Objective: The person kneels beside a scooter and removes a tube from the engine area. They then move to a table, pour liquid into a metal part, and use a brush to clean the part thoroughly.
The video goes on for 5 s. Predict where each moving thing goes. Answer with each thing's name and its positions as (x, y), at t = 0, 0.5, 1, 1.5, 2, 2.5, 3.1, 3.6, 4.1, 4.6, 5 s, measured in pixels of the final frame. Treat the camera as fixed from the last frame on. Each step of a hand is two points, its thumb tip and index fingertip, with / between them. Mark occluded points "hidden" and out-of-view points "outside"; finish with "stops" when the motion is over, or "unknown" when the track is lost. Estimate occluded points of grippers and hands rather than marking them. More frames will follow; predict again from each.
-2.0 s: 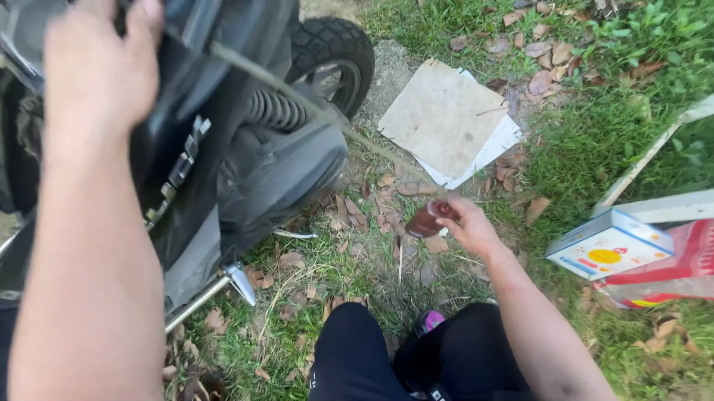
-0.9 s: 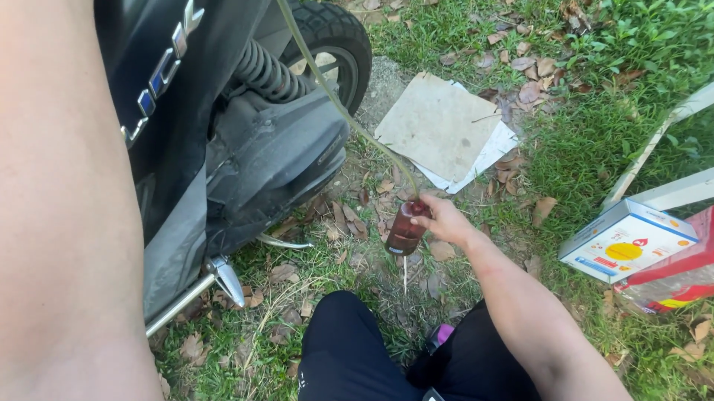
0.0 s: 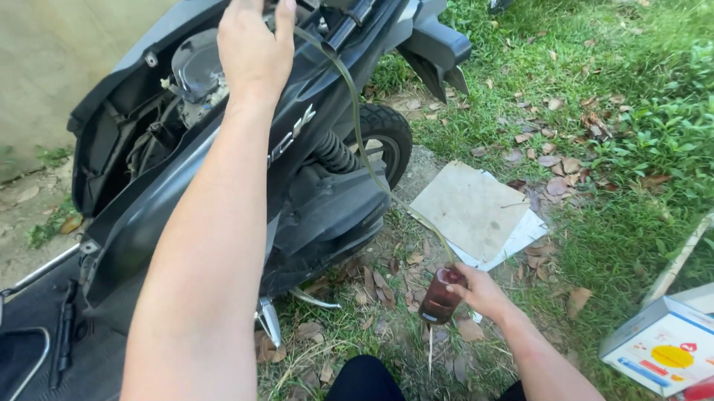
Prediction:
clear yellowish tube: (356, 111) (364, 160) stops
left hand: (286, 4)/outside (416, 350)/(417, 343) (398, 386)/(398, 381) (403, 388)/(403, 381) stops

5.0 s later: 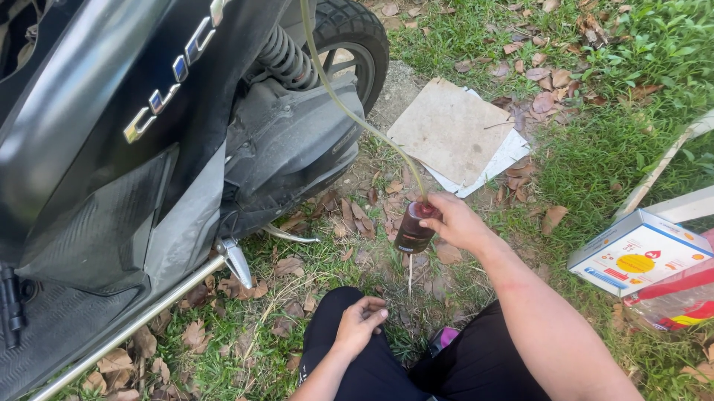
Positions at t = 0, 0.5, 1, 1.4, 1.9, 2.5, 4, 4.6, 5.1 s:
clear yellowish tube: (318, 66) (318, 66) (318, 66) (318, 66) (316, 70) (315, 72) outside outside outside
dark red plastic bottle: (416, 227) (416, 228) (418, 228) (419, 229) (418, 234) (417, 233) (405, 213) (418, 176) (404, 152)
left hand: (388, 313)/(388, 306) (388, 313)/(387, 307) (389, 313)/(389, 307) (387, 293)/(388, 290) (432, 193)/(429, 191) (432, 180)/(431, 177) (337, 205)/(337, 196) outside outside
right hand: (423, 225)/(419, 206) (424, 225)/(419, 207) (425, 226)/(422, 207) (423, 226)/(421, 204) (421, 227)/(424, 207) (421, 225)/(421, 202) (413, 212)/(411, 187) (422, 190)/(430, 159) (417, 163)/(437, 130)

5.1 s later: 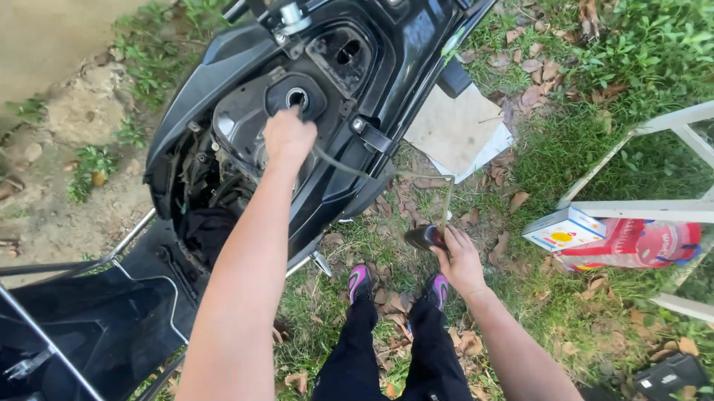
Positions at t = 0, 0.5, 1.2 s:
clear yellowish tube: (368, 176) (352, 203) (353, 201)
left hand: (305, 122)/(304, 116) (304, 149)/(297, 130) (293, 147)/(287, 130)

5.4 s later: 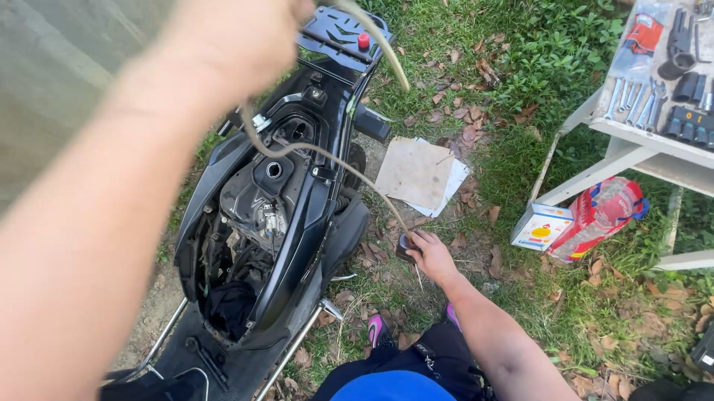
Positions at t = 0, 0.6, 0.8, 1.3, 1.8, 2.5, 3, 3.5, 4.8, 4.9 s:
clear yellowish tube: (273, 153) (376, 216) (383, 220) (393, 218) (414, 208) (546, 203) (663, 175) (592, 173) (464, 146) (457, 146)
dark red plastic bottle: (407, 247) (406, 243) (410, 244) (406, 242) (423, 239) (528, 241) (637, 239) (614, 229) (461, 177) (459, 175)
left hand: (326, 23)/(331, 22) (411, 191)/(400, 200) (403, 200)/(388, 204) (408, 203)/(399, 201) (428, 191)/(417, 191) (557, 196)/(542, 190) (666, 167)/(643, 170) (604, 182)/(584, 188) (460, 138)/(447, 140) (434, 136)/(423, 148)
right hand: (406, 250)/(408, 232) (413, 250)/(414, 232) (416, 250)/(418, 232) (410, 249)/(414, 225) (423, 247)/(432, 220) (530, 248)/(545, 220) (633, 254)/(651, 220) (614, 248)/(625, 193) (464, 181)/(473, 152) (462, 178)/(472, 151)

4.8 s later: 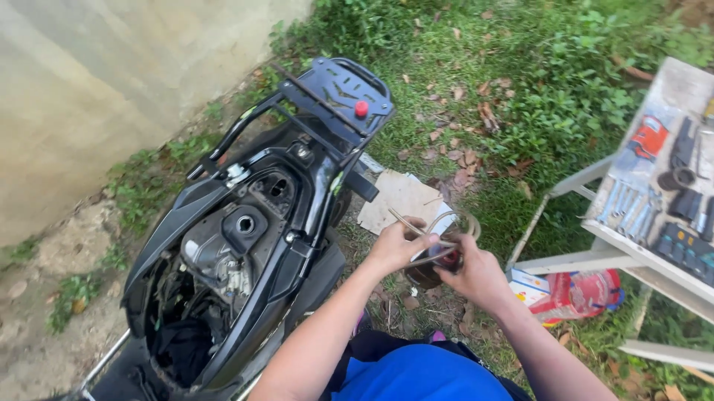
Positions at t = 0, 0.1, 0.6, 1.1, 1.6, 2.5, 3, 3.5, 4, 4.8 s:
clear yellowish tube: (441, 238) (433, 237) (434, 235) (422, 226) (402, 221) (409, 227) (411, 226) (425, 230) (438, 249) (581, 267)
dark red plastic bottle: (433, 267) (431, 265) (426, 259) (415, 246) (398, 242) (403, 246) (406, 247) (416, 252) (429, 266) (549, 292)
small red bottle cap: (361, 108) (361, 108) (361, 108) (361, 108) (361, 108) (361, 108) (361, 108) (361, 108) (429, 166) (577, 293)
silver fuel tank cap: (236, 173) (236, 173) (240, 179) (212, 208) (236, 229) (248, 218) (250, 220) (247, 222) stops
left hand: (436, 237)/(423, 228) (410, 230)/(398, 230) (260, 180)/(231, 182) (222, 212)/(211, 207) (243, 224)/(245, 235) (267, 216)/(253, 222) (250, 230)/(258, 217) (264, 226)/(245, 217) (368, 116)/(373, 98) (556, 301)/(567, 279)
right hand: (435, 273)/(449, 242) (434, 270)/(448, 241) (436, 267)/(450, 241) (426, 256)/(441, 229) (413, 252)/(424, 221) (415, 258)/(429, 227) (416, 260)/(430, 230) (425, 269)/(440, 238) (427, 282)/(445, 254) (530, 299)/(551, 267)

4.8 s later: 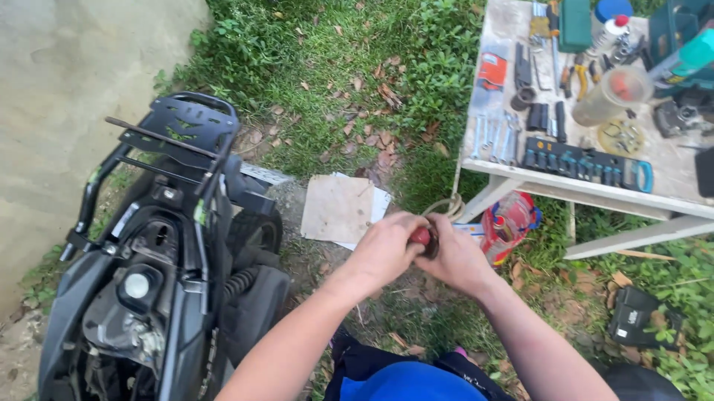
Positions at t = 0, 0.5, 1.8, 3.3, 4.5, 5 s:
clear yellowish tube: (444, 211) (581, 238) outside outside outside (623, 149)
dark red plastic bottle: (427, 243) (579, 269) outside outside outside outside
small red bottle cap: (419, 237) (569, 259) outside hidden outside outside
left hand: (419, 251)/(424, 226) (556, 270)/(556, 247) outside outside outside (594, 114)/(595, 113)
right hand: (412, 256)/(423, 220) (546, 272)/(549, 238) outside (702, 165)/outside outside (697, 100)/(676, 83)

